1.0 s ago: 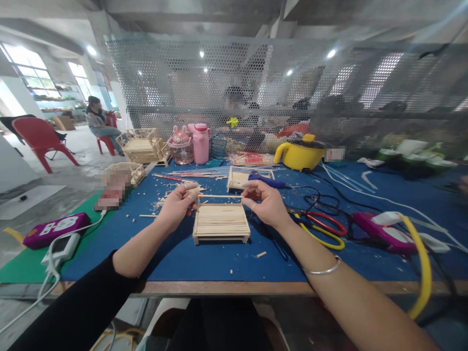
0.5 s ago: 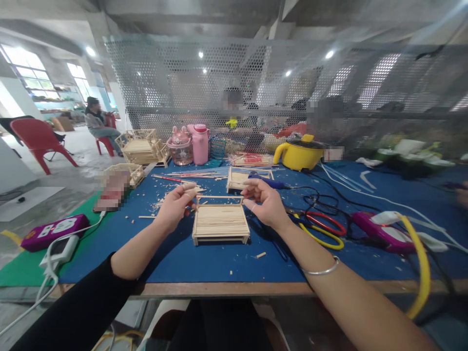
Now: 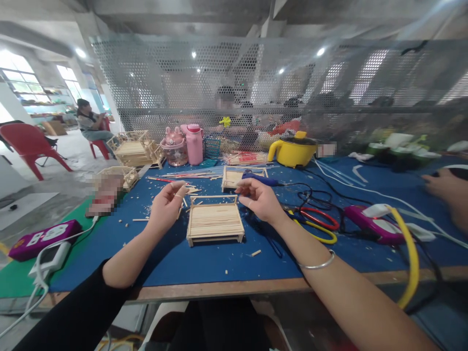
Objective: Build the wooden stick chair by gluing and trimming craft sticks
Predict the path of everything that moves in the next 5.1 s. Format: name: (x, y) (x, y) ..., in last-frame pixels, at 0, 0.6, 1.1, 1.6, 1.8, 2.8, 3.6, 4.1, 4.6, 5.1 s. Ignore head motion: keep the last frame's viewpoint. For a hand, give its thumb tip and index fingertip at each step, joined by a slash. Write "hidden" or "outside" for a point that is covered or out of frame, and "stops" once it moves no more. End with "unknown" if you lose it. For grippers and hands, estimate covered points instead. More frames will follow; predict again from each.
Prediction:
left hand: (189, 187)/(187, 184) (195, 196)/(193, 193) (196, 194)/(192, 187) (188, 188)/(187, 182) (181, 186)/(181, 177) (170, 182)/(169, 170) (190, 186)/(192, 197) (197, 193)/(188, 207) stops
right hand: (239, 198)/(238, 186) (236, 197)/(234, 189) (241, 189)/(238, 190) (242, 184)/(241, 189) (243, 185)/(239, 191) (253, 175)/(245, 186) (237, 191)/(232, 195) (233, 195)/(236, 201) (236, 195)/(231, 195) (234, 198)/(233, 194)

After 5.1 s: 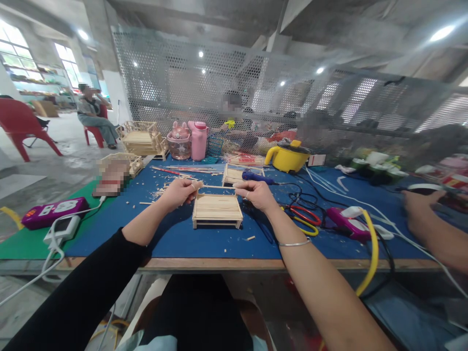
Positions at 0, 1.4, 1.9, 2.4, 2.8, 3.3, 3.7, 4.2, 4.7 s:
wooden stick chair frame: (217, 210) (218, 203) (219, 204) (217, 207) (216, 208) (218, 201) (217, 201) (216, 200) (215, 198)
long thin wooden stick: (218, 187) (211, 184) (210, 187) (209, 188) (210, 188) (209, 184) stops
left hand: (205, 182)/(195, 195) (198, 204)/(199, 198) (205, 212)/(201, 209) (205, 211)/(202, 208) (205, 212)/(202, 208) (201, 206)/(198, 204) (199, 204)/(197, 201) (212, 224)/(212, 211) (223, 215)/(219, 218)
right hand: (235, 190)/(234, 187) (235, 192)/(239, 203) (237, 189)/(235, 193) (217, 194)/(217, 194) (215, 197)/(212, 196) (244, 176)/(243, 180) (234, 184)/(235, 182) (222, 209)/(220, 212) (220, 209)/(220, 213)

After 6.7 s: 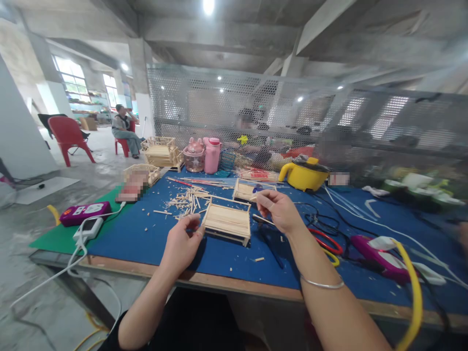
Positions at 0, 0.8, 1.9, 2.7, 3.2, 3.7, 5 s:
blue hot glue gun: (261, 190) (261, 190) (261, 190) (261, 190) (263, 191) (265, 187) (231, 206)
short wooden stick piece: hidden hidden (202, 218) (203, 219) (196, 219) (192, 219) (187, 218)
left hand: (204, 226)/(201, 216) (207, 186)/(206, 187) (203, 225)/(206, 219) (203, 222)/(206, 222) (201, 221)/(202, 224) (192, 220)/(198, 228) (191, 222)/(192, 227)
right hand: (254, 195)/(255, 200) (265, 198)/(264, 193) (203, 216)/(202, 216) (274, 189)/(269, 177) (264, 196)/(263, 190) (263, 194)/(267, 188) (241, 217)/(235, 214)

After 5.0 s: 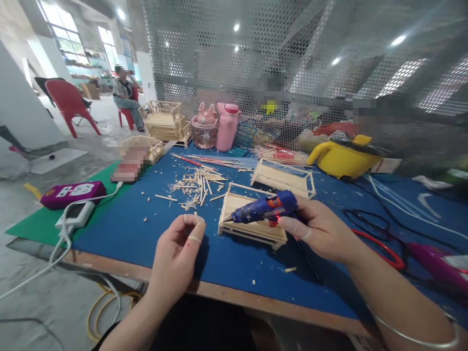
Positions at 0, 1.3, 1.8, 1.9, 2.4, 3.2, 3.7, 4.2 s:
blue hot glue gun: (267, 208) (316, 174) (298, 179) (307, 184) stops
short wooden stick piece: (196, 215) (201, 219) (210, 220) (212, 221) (226, 222) (220, 222) stops
left hand: (202, 222)/(203, 227) (209, 226)/(207, 230) (214, 228)/(214, 229) (216, 229)/(216, 230) (225, 227)/(228, 229) (221, 225)/(226, 221) stops
right hand: (277, 221)/(264, 213) (315, 179)/(313, 173) (306, 183)/(302, 163) (316, 173)/(312, 151) (230, 225)/(224, 221) (225, 215)/(223, 218) stops

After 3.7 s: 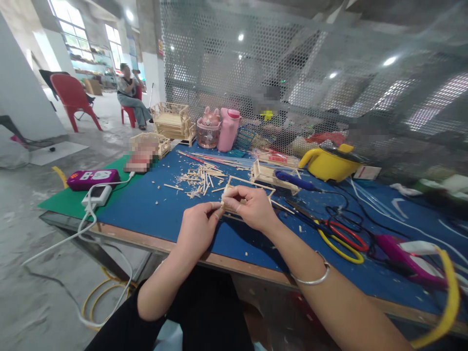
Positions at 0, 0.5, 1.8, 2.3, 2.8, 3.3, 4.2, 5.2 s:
wooden stick chair frame: (245, 203) (247, 201) (245, 203) (248, 206) (247, 206) (243, 200) (235, 199) (236, 199)
long thin wooden stick: (252, 182) (252, 183) (243, 180) (252, 183) (250, 183) (240, 178) stops
left hand: (222, 209)/(226, 205) (223, 209)/(225, 207) (225, 210)/(225, 208) (224, 211)/(223, 209) (223, 213)/(223, 212) (227, 217)/(227, 217) (226, 216)/(225, 214) (226, 215)/(228, 210)
right hand: (225, 199)/(224, 202) (225, 199)/(224, 202) (250, 189)/(235, 184) (310, 170)/(307, 159) (285, 181)/(281, 201) (273, 178)/(268, 193) (228, 202)/(228, 206) (229, 203)/(229, 206)

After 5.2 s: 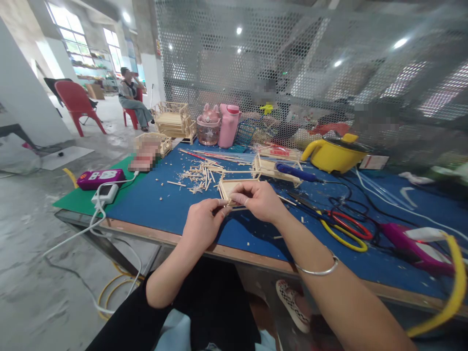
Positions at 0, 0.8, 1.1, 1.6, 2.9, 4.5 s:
wooden stick chair frame: (237, 192) (237, 192) (240, 193) (247, 195) stops
left hand: (228, 207)/(230, 203) (229, 207)/(230, 204) (227, 209)/(226, 203) (228, 212)/(228, 202) (226, 212)/(228, 203) (225, 213)/(211, 182)
right hand: (230, 195)/(230, 199) (230, 197)/(230, 199) (253, 192)/(242, 184) (237, 216)/(235, 190) (243, 201)/(236, 188) (319, 201)/(318, 186)

